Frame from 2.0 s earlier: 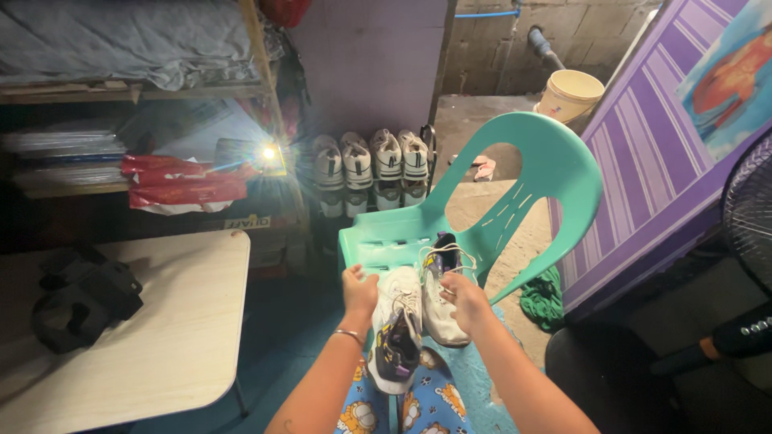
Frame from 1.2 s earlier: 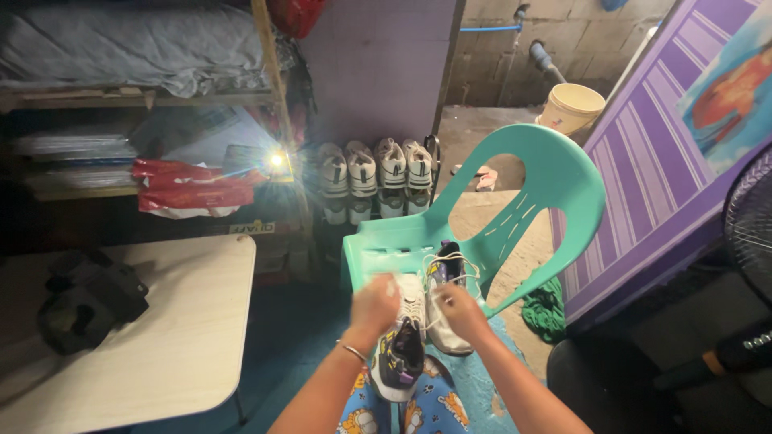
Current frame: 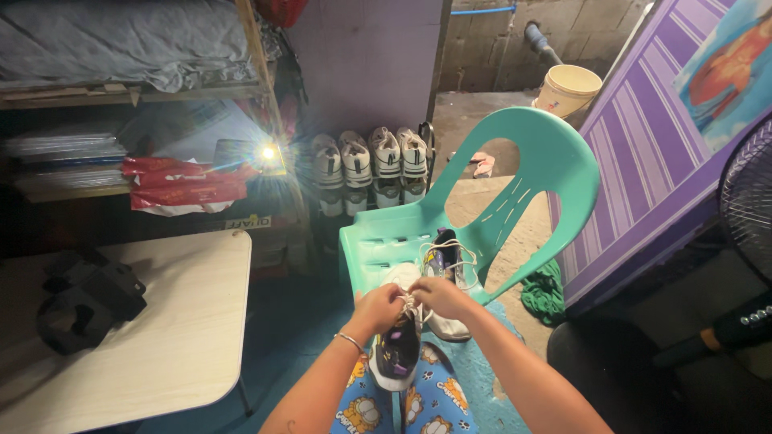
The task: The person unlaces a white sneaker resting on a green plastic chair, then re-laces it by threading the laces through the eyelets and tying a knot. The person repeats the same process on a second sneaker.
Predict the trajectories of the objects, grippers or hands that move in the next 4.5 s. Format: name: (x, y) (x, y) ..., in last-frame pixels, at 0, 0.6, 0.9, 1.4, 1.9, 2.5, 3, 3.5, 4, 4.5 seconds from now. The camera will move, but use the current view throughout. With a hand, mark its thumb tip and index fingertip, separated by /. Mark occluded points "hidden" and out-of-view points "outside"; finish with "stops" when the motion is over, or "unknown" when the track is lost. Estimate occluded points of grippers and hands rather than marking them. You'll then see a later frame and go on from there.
left hand: (402, 300)/(401, 298) (397, 292)/(394, 292) (394, 305)/(399, 296) (372, 262)/(367, 259) (398, 310)/(396, 301) (400, 313)/(400, 309) (383, 298)/(381, 293) (382, 294)/(383, 297) (393, 297)/(396, 298) (391, 298)/(404, 298)
right hand: (416, 294)/(412, 296) (426, 299)/(428, 302) (427, 301)/(423, 296) (433, 306)/(432, 307) (418, 303)/(424, 303) (417, 303)/(410, 300) (425, 302)/(427, 301) (433, 295)/(432, 295) (421, 303)/(419, 302) (423, 304)/(415, 296)

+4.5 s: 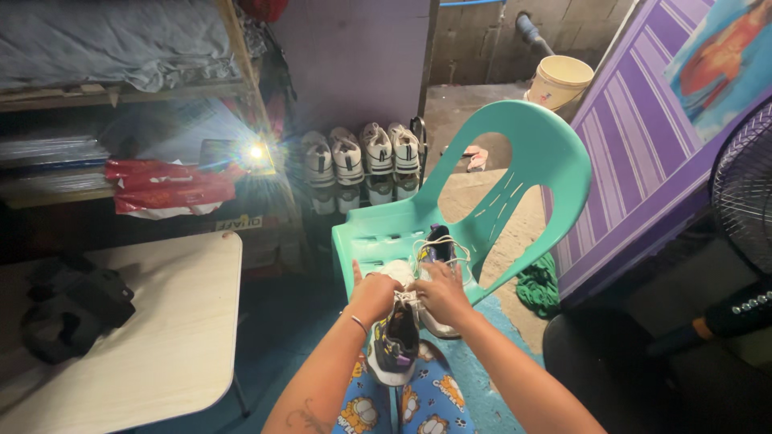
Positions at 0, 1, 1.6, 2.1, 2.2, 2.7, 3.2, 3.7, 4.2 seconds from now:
left hand: (387, 295)/(400, 294) (392, 295)/(395, 296) (399, 306)/(391, 298) (394, 304)/(395, 303) (396, 301)/(397, 301) (376, 290)/(372, 289) (370, 289)/(369, 287) (398, 300)/(399, 293) (362, 288)/(362, 288)
right hand: (419, 301)/(411, 292) (416, 303)/(414, 294) (413, 286)/(411, 290) (411, 292)/(411, 283) (409, 299)/(403, 293) (418, 287)/(415, 278) (412, 290)/(411, 287) (410, 298)/(409, 295) (430, 290)/(432, 288)

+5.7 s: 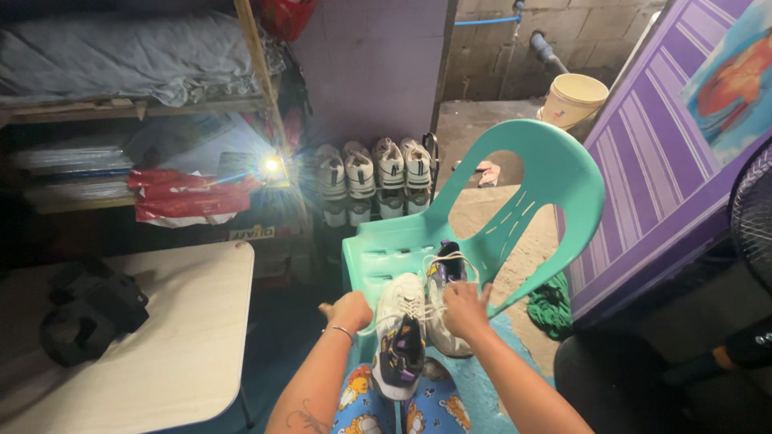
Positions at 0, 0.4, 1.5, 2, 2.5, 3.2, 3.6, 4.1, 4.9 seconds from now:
white and black sneaker: (399, 338) (397, 344) (399, 345) (399, 365) stops
white shoelace: (411, 309) (407, 308) (412, 312) (407, 325) (409, 334) (406, 324) stops
left hand: (367, 305)/(365, 297) (396, 312)/(397, 314) (400, 324)/(398, 314) (399, 334)/(401, 331) (380, 335)/(376, 337) (363, 328)/(363, 327) (408, 333)/(401, 324) (412, 324)/(400, 321) (408, 331)/(404, 327)
right hand: (445, 304)/(441, 292) (415, 318)/(415, 311) (450, 288)/(454, 278) (413, 334)/(409, 329) (429, 329)/(434, 328) (439, 319)/(441, 318) (409, 331)/(405, 320) (421, 323)/(410, 312) (416, 331)/(411, 326)

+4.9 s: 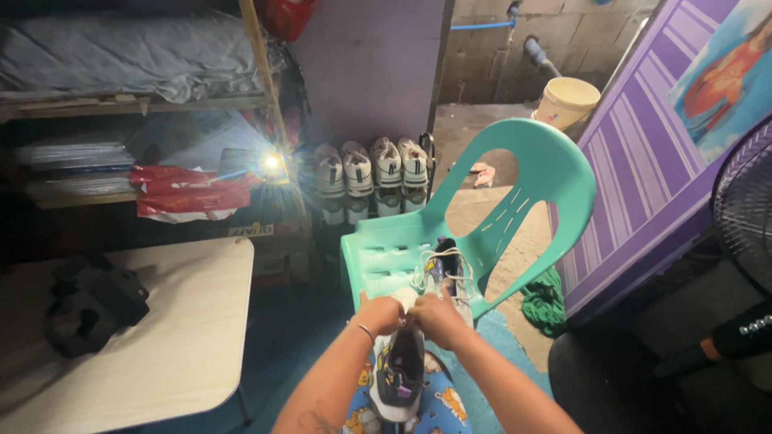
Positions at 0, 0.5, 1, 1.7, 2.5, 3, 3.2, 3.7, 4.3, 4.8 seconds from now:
left hand: (405, 323)/(401, 320) (398, 312)/(397, 312) (352, 312)/(357, 306) (342, 317)/(345, 313) (364, 318)/(357, 311) (400, 322)/(403, 322) (402, 316)/(401, 316) (401, 320)/(401, 319) (394, 321)/(396, 320) (390, 315)/(397, 308)
right hand: (413, 324)/(408, 318) (410, 318)/(406, 313) (456, 309)/(445, 301) (450, 309)/(444, 301) (433, 299)/(438, 294) (412, 321)/(415, 317) (411, 321)/(418, 316) (411, 316)/(410, 313) (415, 319)/(412, 316) (418, 312)/(410, 307)

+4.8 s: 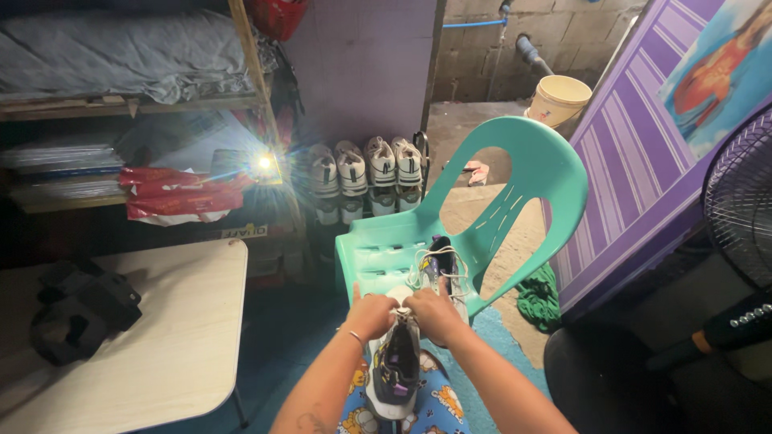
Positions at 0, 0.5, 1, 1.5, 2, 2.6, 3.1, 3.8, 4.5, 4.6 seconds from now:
left hand: (388, 317)/(396, 310) (365, 302)/(371, 293) (375, 308)/(376, 307) (367, 304)/(364, 301) (392, 321)/(391, 320) (395, 322)/(397, 315) (391, 306)/(385, 305) (398, 318)/(399, 319) (387, 298)/(387, 298) (391, 307)/(393, 303)
right hand: (416, 313)/(409, 309) (444, 302)/(434, 285) (432, 300)/(434, 294) (439, 304)/(437, 298) (410, 317)/(410, 316) (415, 323)/(410, 321) (416, 308)/(422, 307) (410, 312)/(412, 312) (406, 308)/(408, 304) (405, 316)/(405, 314)

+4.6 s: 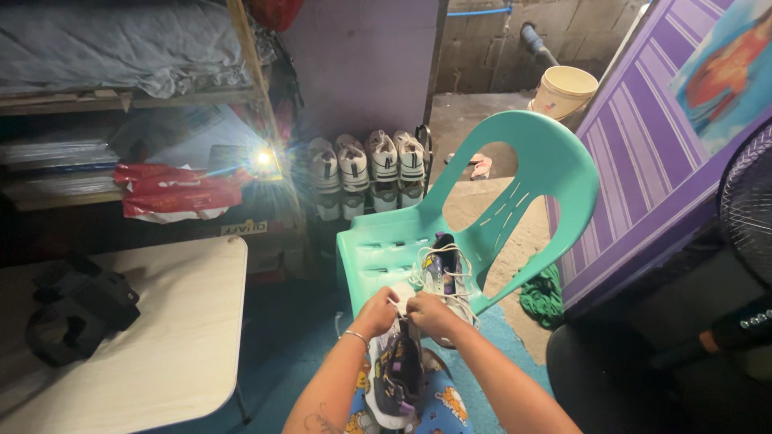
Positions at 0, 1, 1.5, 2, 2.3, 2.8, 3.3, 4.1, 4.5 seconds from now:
white and black sneaker: (394, 359) (397, 368) (405, 364) stops
left hand: (393, 307)/(395, 302) (400, 310)/(391, 310) (386, 320)/(384, 320) (366, 309)/(367, 301) (395, 319)/(397, 317) (400, 305)/(396, 307) (346, 308)/(340, 297) (368, 305)/(370, 298) (363, 305)/(358, 302)
right hand: (408, 316)/(408, 315) (405, 300)/(413, 313) (417, 313)/(421, 316) (439, 302)/(445, 279) (413, 317)/(410, 315) (409, 317)/(412, 316) (452, 303)/(447, 290) (445, 296)/(432, 280) (435, 306)/(439, 293)

